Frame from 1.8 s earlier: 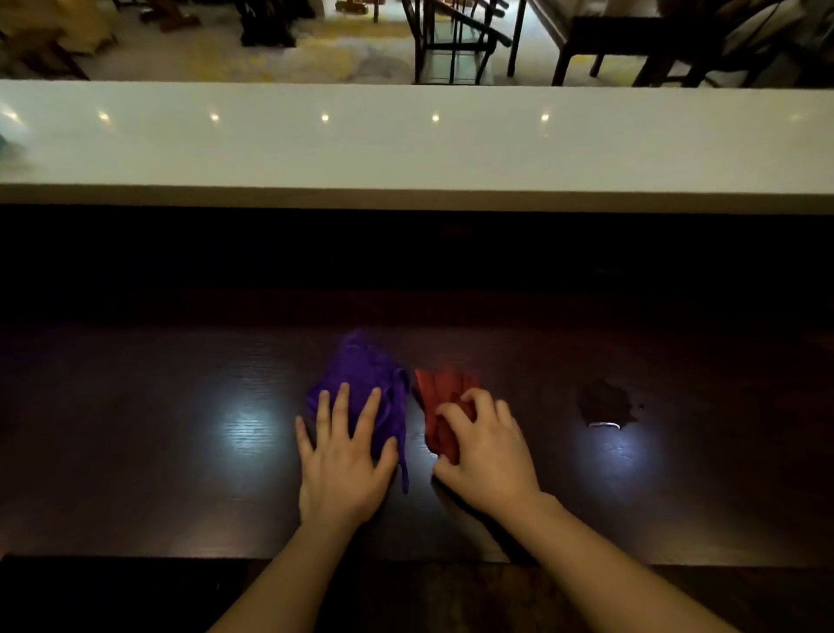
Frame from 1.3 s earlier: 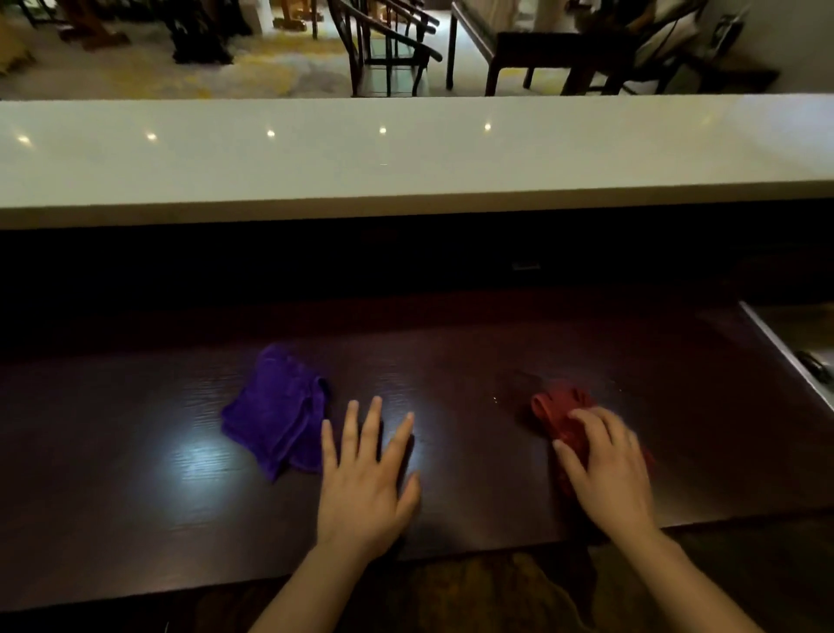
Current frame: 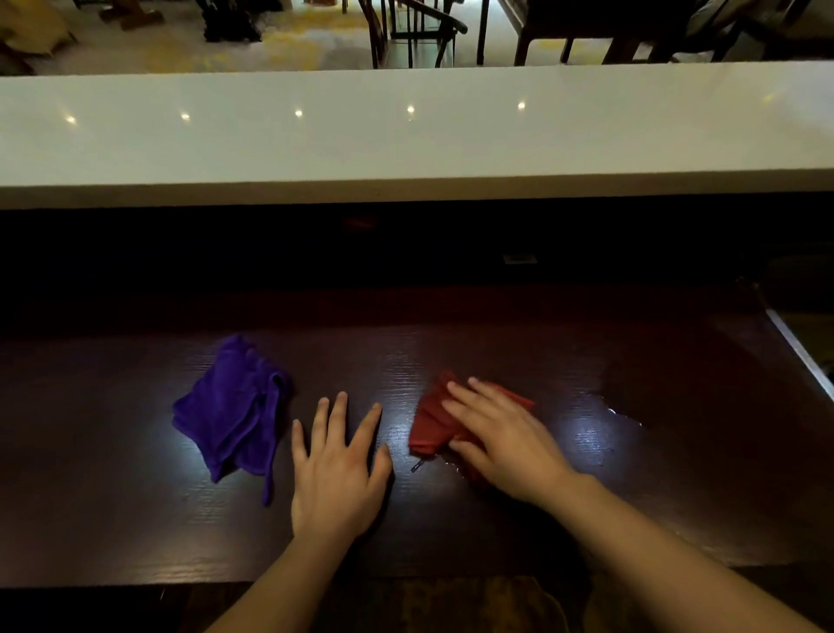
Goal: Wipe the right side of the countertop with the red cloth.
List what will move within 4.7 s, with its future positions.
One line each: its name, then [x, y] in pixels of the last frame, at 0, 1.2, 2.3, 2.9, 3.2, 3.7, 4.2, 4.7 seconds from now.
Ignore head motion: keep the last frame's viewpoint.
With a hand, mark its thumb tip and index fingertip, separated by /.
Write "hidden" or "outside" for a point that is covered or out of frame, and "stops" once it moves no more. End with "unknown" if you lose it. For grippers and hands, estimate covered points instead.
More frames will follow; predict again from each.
red cloth: [456, 423] [418, 423] [466, 401] [534, 470] [629, 421] [594, 401] [569, 421] [597, 395]
left hand: [381, 443]/[372, 403] [369, 440]/[364, 408] [377, 440]/[368, 408] [482, 454]/[475, 400] [501, 445]/[487, 398] [495, 445]/[486, 402] stops
right hand: [453, 444]/[446, 403] [402, 457]/[395, 413] [434, 423]/[440, 380] [516, 513]/[505, 462] [596, 431]/[607, 396] [567, 415]/[567, 381] [556, 456]/[545, 416] [586, 423]/[575, 387]

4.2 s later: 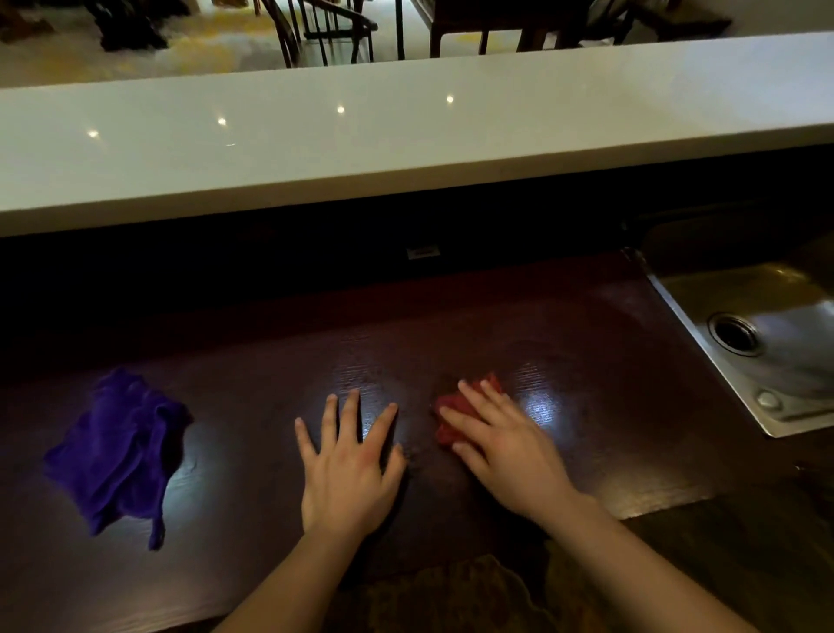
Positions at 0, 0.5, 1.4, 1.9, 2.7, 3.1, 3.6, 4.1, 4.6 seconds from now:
red cloth: [469, 407] [495, 378] [430, 366] [453, 409] [440, 422] [447, 345] [379, 372] [412, 405] [364, 362]
left hand: [397, 444]/[388, 403] [395, 443]/[387, 406] [392, 443]/[375, 398] [390, 443]/[373, 397] [298, 462]/[281, 417] [295, 461]/[285, 420] [287, 461]/[282, 427] [286, 460]/[281, 427] [283, 458]/[275, 426]
right hand: [459, 444]/[448, 406] [487, 407]/[475, 372] [419, 399]/[408, 369] [444, 450]/[432, 414] [412, 460]/[418, 417] [419, 360]/[425, 331] [373, 383]/[364, 369] [386, 406]/[385, 358] [323, 368]/[325, 327]

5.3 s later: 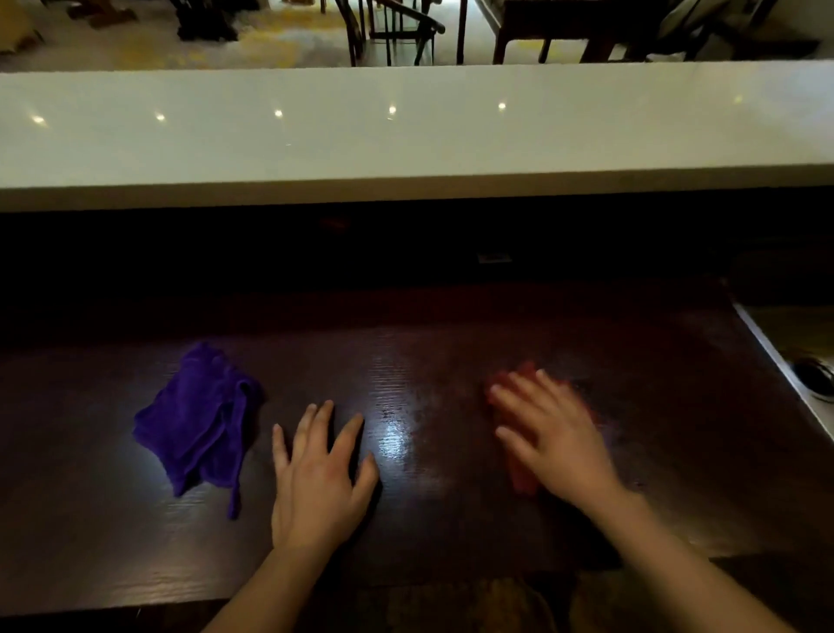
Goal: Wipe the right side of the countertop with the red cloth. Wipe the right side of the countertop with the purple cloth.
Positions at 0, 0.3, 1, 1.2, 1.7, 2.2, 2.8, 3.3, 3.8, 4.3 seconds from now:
red cloth: [534, 420] [511, 457] [454, 384] [417, 385] [429, 426] [423, 450] [412, 400] [375, 373] [340, 341] [343, 346]
purple cloth: [199, 419] [199, 419] [199, 419] [199, 419] [199, 419] [199, 419] [199, 419] [199, 419] [199, 419] [282, 416]
left hand: [369, 455]/[357, 420] [382, 462]/[377, 418] [371, 448]/[358, 410] [362, 445]/[350, 410] [359, 445]/[348, 415] [322, 472]/[319, 426] [285, 507]/[287, 457] [278, 515]/[271, 463] [276, 516]/[266, 457] [271, 514]/[252, 470]
right hand: [498, 429]/[494, 387] [481, 489]/[467, 444] [420, 391]/[417, 355] [384, 400]/[375, 366] [403, 455]/[388, 415] [400, 483]/[377, 442] [377, 413]/[369, 375] [336, 383]/[334, 348] [289, 355]/[284, 320] [297, 425]/[289, 403]

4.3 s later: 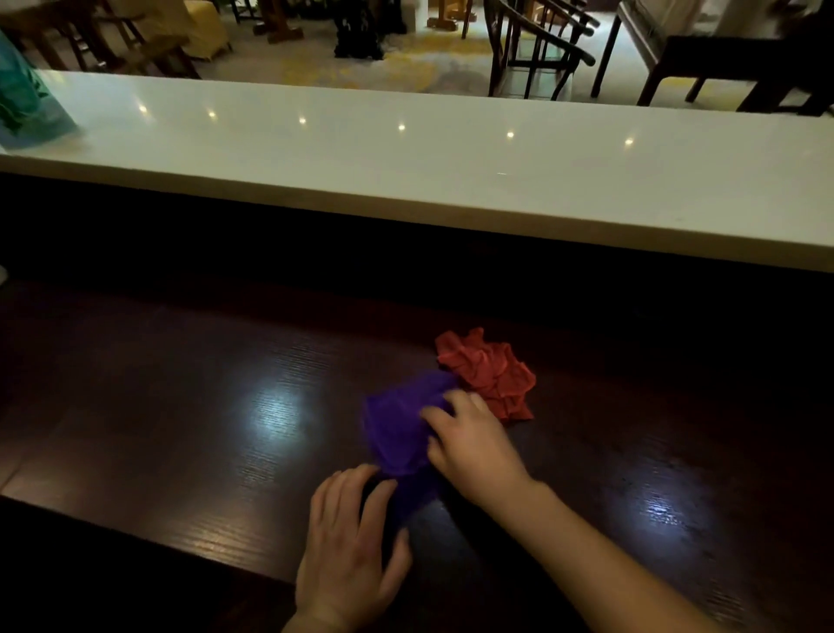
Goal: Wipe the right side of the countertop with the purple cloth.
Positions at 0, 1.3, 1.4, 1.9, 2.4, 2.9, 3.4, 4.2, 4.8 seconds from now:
purple cloth: [417, 431] [475, 511] [512, 528] [680, 562] [753, 573] outside outside outside [779, 438]
left hand: [403, 531]/[392, 480] [400, 517]/[403, 481] [400, 520]/[401, 480] [550, 511]/[545, 456] [557, 520]/[548, 462] [563, 541]/[564, 489] [566, 533]/[564, 490] [614, 524]/[599, 475] [602, 526]/[593, 480]
right hand: [434, 445]/[426, 420] [417, 558]/[413, 506] [483, 576]/[472, 522] [643, 592]/[631, 536] [705, 573]/[701, 533] [781, 577]/[783, 544] [807, 583]/[815, 552] outside [729, 415]/[730, 391]

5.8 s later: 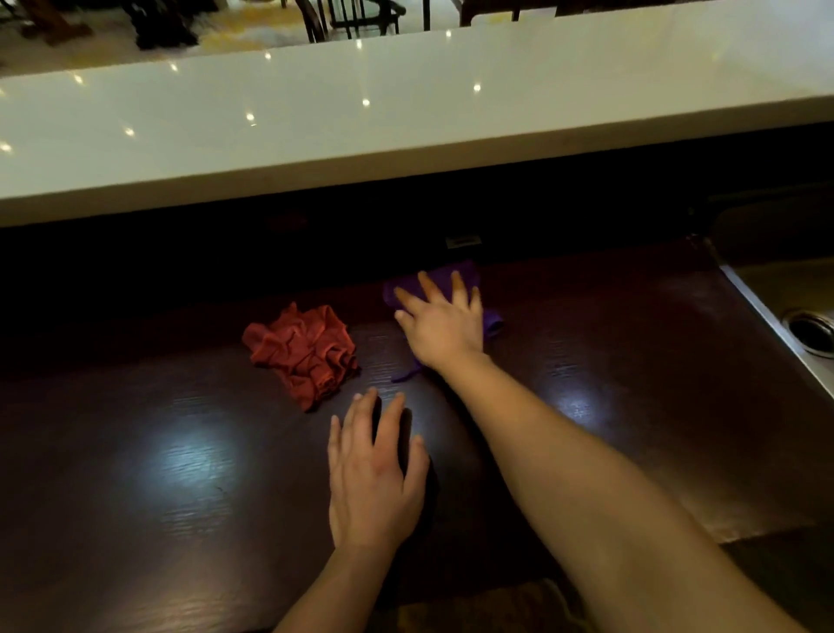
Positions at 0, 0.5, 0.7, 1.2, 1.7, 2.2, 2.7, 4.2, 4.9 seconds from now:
purple cloth: [440, 308] [442, 361] [378, 435] [249, 431] [479, 378] [544, 426] [587, 446] [426, 323] [584, 352]
left hand: [414, 439]/[399, 401] [244, 489]/[246, 453] [217, 492]/[204, 448] [187, 492]/[182, 448] [231, 513]/[230, 464] [447, 459]/[435, 405] [445, 458]/[434, 411] [448, 467]/[438, 417] [394, 479]/[400, 444]
right hand: [400, 311]/[400, 287] [399, 383]/[396, 353] [361, 478]/[344, 441] [203, 471]/[194, 432] [437, 402]/[437, 368] [503, 451]/[497, 412] [541, 478]/[536, 439] [398, 350]/[387, 327] [554, 358]/[552, 328]

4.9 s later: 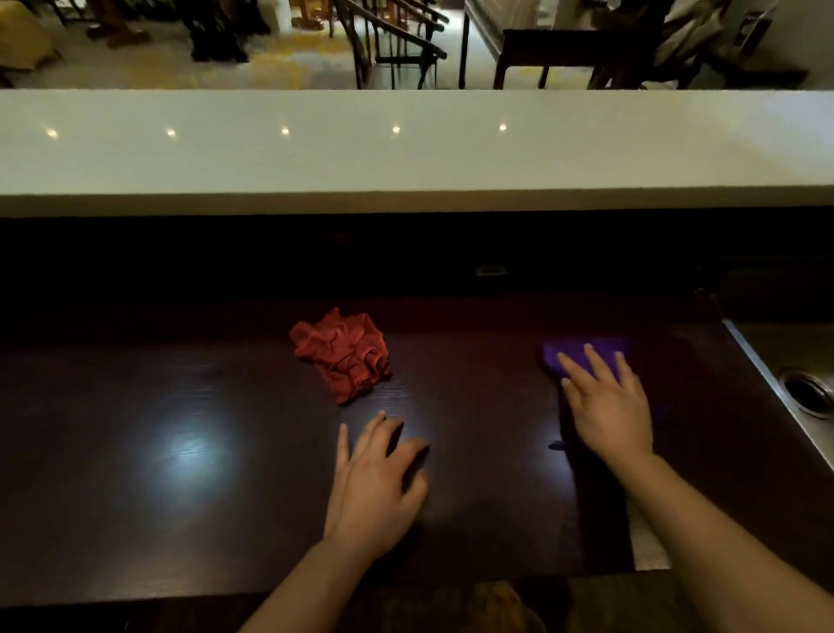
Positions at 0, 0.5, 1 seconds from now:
purple cloth: [594, 381] [339, 470] [271, 385]
left hand: [419, 472]/[425, 443] [212, 488]/[217, 443] [127, 477]/[125, 434]
right hand: [567, 384]/[567, 357] [316, 531]/[301, 494] [241, 411]/[238, 384]

